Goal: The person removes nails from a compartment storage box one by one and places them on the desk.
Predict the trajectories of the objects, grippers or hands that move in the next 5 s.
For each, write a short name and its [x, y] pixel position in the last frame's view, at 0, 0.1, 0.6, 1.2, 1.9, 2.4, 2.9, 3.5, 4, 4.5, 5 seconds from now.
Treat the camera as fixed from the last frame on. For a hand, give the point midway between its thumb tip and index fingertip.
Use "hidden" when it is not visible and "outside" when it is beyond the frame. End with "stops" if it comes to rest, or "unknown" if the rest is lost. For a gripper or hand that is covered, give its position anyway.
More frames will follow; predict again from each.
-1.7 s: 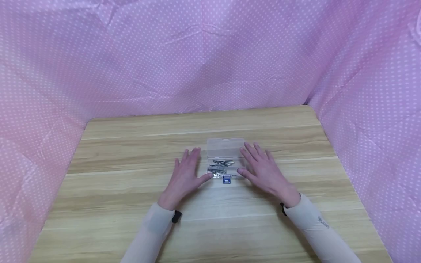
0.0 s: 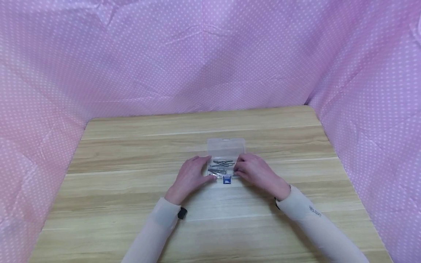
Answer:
steel nail: hidden hidden hidden [235, 172] [234, 172] [233, 171] [235, 168] [242, 166] [250, 163] [255, 161] [258, 159]
right hand: [234, 175] [234, 175] [234, 177] [235, 175] [232, 175] [232, 174] [235, 171] [241, 169] [249, 166] [256, 164] [258, 161]

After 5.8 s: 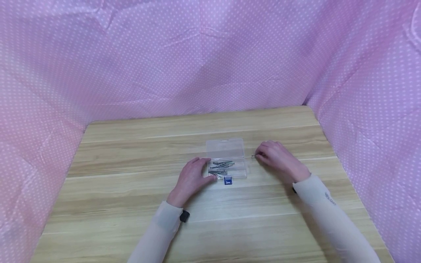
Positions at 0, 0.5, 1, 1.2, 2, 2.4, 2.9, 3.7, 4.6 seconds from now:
right hand: [256, 157] [252, 157] [251, 157] [252, 157] [245, 156] [234, 161] [221, 164] [213, 168] [212, 168]

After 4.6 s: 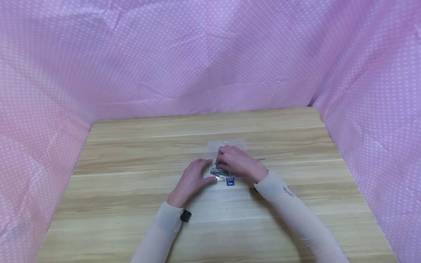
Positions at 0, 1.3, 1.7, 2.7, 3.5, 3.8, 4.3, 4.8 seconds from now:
steel nail: hidden [235, 161] [243, 160] [259, 160] [261, 160] [258, 161] stops
right hand: [216, 168] [233, 165] [243, 163] [260, 162] stops

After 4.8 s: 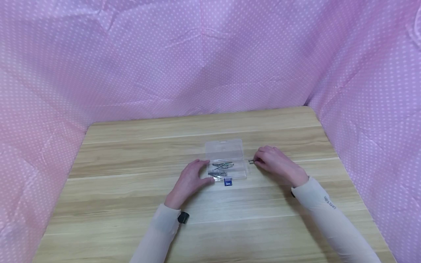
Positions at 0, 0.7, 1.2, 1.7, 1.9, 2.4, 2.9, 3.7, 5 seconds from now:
right hand: [255, 163] [256, 162] [247, 160] [237, 163] [233, 165] [229, 166] [229, 166] [229, 169] [232, 166]

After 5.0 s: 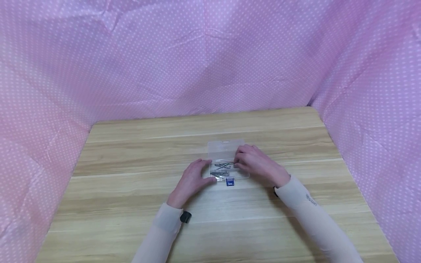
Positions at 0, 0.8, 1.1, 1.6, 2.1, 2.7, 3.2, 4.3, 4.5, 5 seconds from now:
steel nail: [232, 164] [239, 163] [242, 162] [247, 161] [253, 161] [261, 161] [264, 162] [261, 164] stops
right hand: [234, 166] [243, 164] [245, 164] [252, 163] [258, 163] [265, 163] stops

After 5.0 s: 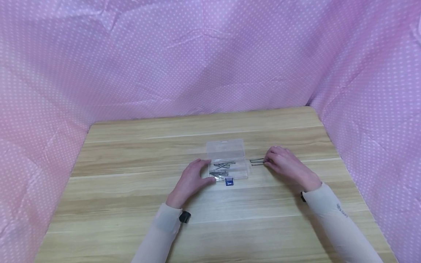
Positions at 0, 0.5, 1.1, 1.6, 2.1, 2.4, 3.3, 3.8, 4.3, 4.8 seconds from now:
right hand: [266, 165] [266, 166] [264, 162] [256, 159] [242, 160] [235, 162] [219, 167] [217, 167] stops

